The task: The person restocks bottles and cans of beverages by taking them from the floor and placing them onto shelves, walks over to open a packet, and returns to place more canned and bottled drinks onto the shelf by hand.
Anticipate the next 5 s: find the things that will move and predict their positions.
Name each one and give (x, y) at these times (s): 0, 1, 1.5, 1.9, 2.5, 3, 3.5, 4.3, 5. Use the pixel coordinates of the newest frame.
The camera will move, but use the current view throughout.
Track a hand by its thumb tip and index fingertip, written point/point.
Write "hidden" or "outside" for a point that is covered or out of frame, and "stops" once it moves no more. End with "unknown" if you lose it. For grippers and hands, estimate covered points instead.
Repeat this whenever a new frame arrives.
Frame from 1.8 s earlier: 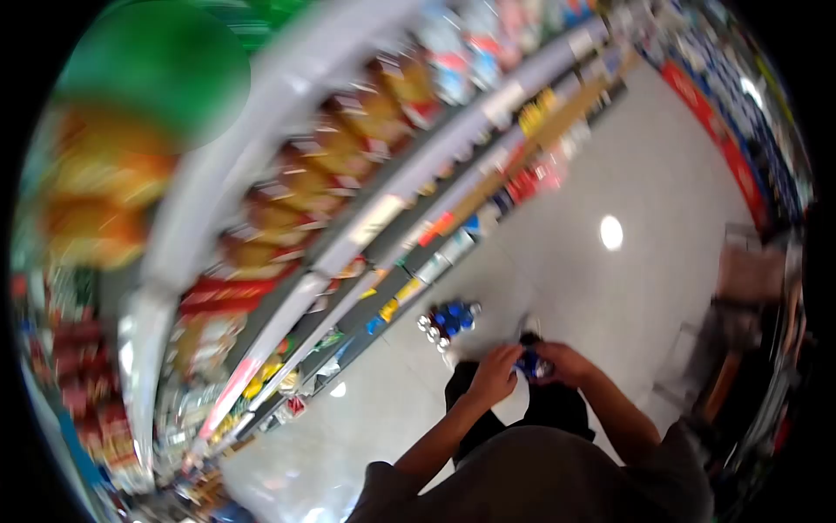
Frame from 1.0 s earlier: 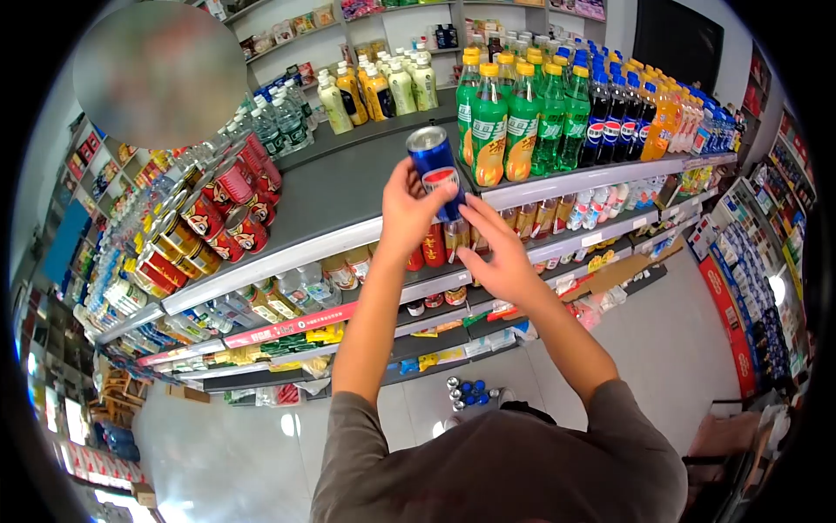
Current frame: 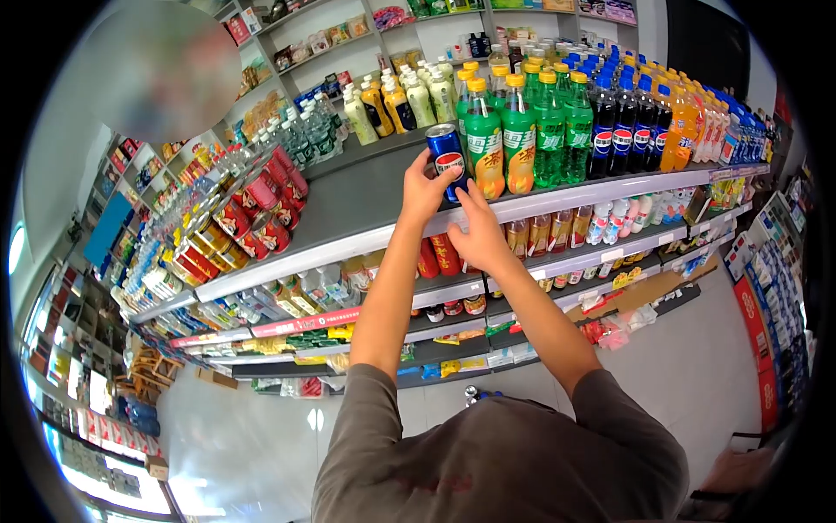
blue Pepsi can: (511, 404) (511, 404) (511, 404) (511, 404) (511, 404) (511, 404) (511, 404) (521, 396) (498, 369)
left hand: (459, 168)/(442, 151) (461, 187)/(436, 155) (457, 184)/(439, 160) (458, 185)/(444, 162) (459, 185)/(443, 162) (464, 338)/(467, 325) (506, 417)/(505, 415) (516, 409)/(516, 405) (502, 389)/(499, 365)
right hand: (455, 225)/(461, 189) (455, 229)/(462, 200) (456, 228)/(461, 200) (495, 234)/(489, 219) (480, 274)/(473, 268) (531, 378)/(529, 377) (514, 430)/(514, 430) (521, 398)/(524, 399) (502, 364)/(487, 338)

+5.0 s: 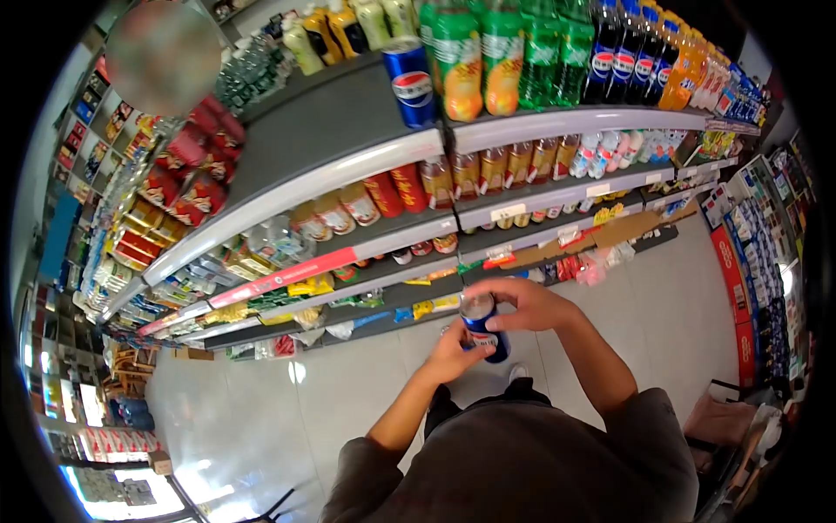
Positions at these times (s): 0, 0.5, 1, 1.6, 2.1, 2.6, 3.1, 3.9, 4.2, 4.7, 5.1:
blue Pepsi can: (485, 328) (330, 102) (363, 96) (373, 94) stops
blue Mizone drink bottle: (478, 347) (478, 347) (478, 347) (478, 347) (478, 347) (478, 347) (478, 347) (483, 347) (481, 349) (503, 358) (449, 323)
left hand: (490, 349)/(484, 320) (339, 115)/(335, 98) (377, 108)/(362, 87) (391, 121)/(368, 92) (394, 121)/(367, 91) (407, 340)/(402, 334) (396, 385)/(396, 381) (486, 347)/(480, 345) (487, 344)/(483, 348) (494, 363)/(509, 342) (436, 339)/(437, 294)
right hand: (490, 326)/(470, 293) (341, 182)/(361, 128) (360, 172)/(379, 128) (407, 159)/(427, 119) (409, 160)/(429, 122) (524, 416)/(530, 415) (511, 425)/(514, 424) (486, 358)/(483, 361) (482, 347)/(479, 351) (506, 364)/(512, 356) (451, 314)/(449, 314)

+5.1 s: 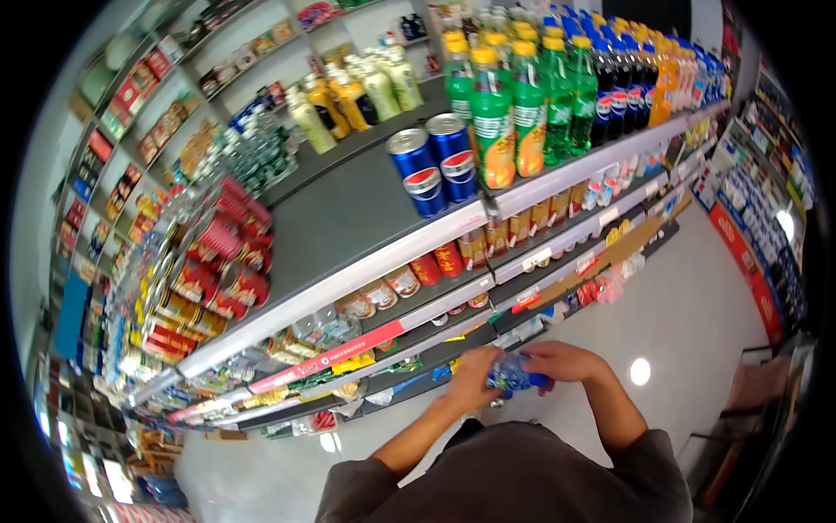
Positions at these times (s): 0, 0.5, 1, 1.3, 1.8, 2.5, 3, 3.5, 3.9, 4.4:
blue Mizone drink bottle: (513, 374) (320, 227) (338, 188) (363, 177) (371, 178) stops
left hand: (506, 392)/(500, 351) (317, 264)/(315, 226) (359, 211)/(344, 195) (384, 203)/(368, 180) (388, 208)/(370, 174) (383, 210)/(365, 175) (527, 396)/(530, 390) (519, 380)/(521, 366) (528, 381)/(532, 372) (544, 384)/(530, 349)
right hand: (524, 368)/(517, 367) (339, 315)/(340, 249) (361, 259)/(379, 211) (388, 264)/(396, 218) (397, 268)/(404, 220) (520, 322)/(529, 300) (552, 408)/(551, 407) (520, 384)/(517, 385) (536, 385)/(531, 387) (551, 372)/(533, 371)

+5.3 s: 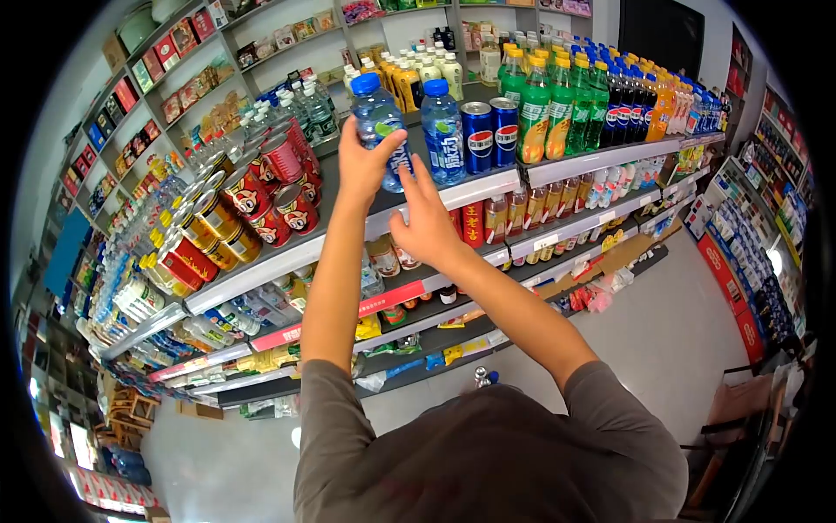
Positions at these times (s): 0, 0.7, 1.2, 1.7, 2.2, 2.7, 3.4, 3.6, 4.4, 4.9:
blue Mizone drink bottle: (383, 133) (404, 122) (411, 106) (417, 90) (419, 85) hidden hidden hidden hidden hidden
left hand: (405, 134)/(380, 117) (406, 111)/(397, 109) (413, 104)/(411, 100) (413, 104)/(419, 100) (421, 107)/(421, 99) (421, 112)/(423, 102) (360, 106)/(356, 99) (483, 230)/(481, 214) (513, 384)/(509, 382) (514, 381)/(509, 384)
right hand: (399, 212)/(406, 169) (390, 195)/(406, 163) (392, 190)/(406, 165) (398, 188)/(409, 163) (402, 188)/(411, 164) (402, 189)/(411, 167) (399, 217)/(397, 197) (454, 272)/(451, 252) (518, 394)/(515, 396) (499, 391)/(497, 394)

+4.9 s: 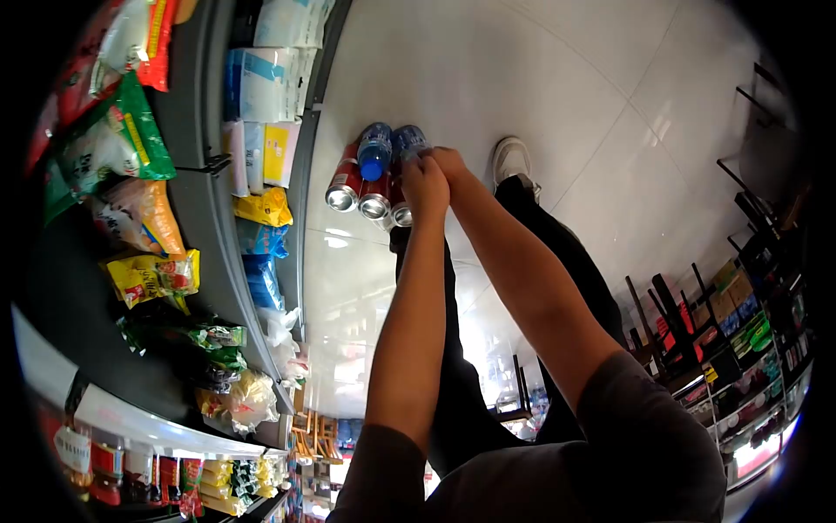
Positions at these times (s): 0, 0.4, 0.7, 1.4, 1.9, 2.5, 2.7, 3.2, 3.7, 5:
blue Mizone drink bottle: (410, 148) (536, 310) outside hidden hidden hidden hidden hidden hidden hidden
left hand: (426, 156)/(424, 157) (530, 343)/(526, 299) outside unknown
right hand: (416, 157)/(418, 156) (545, 294)/(537, 285) outside unknown

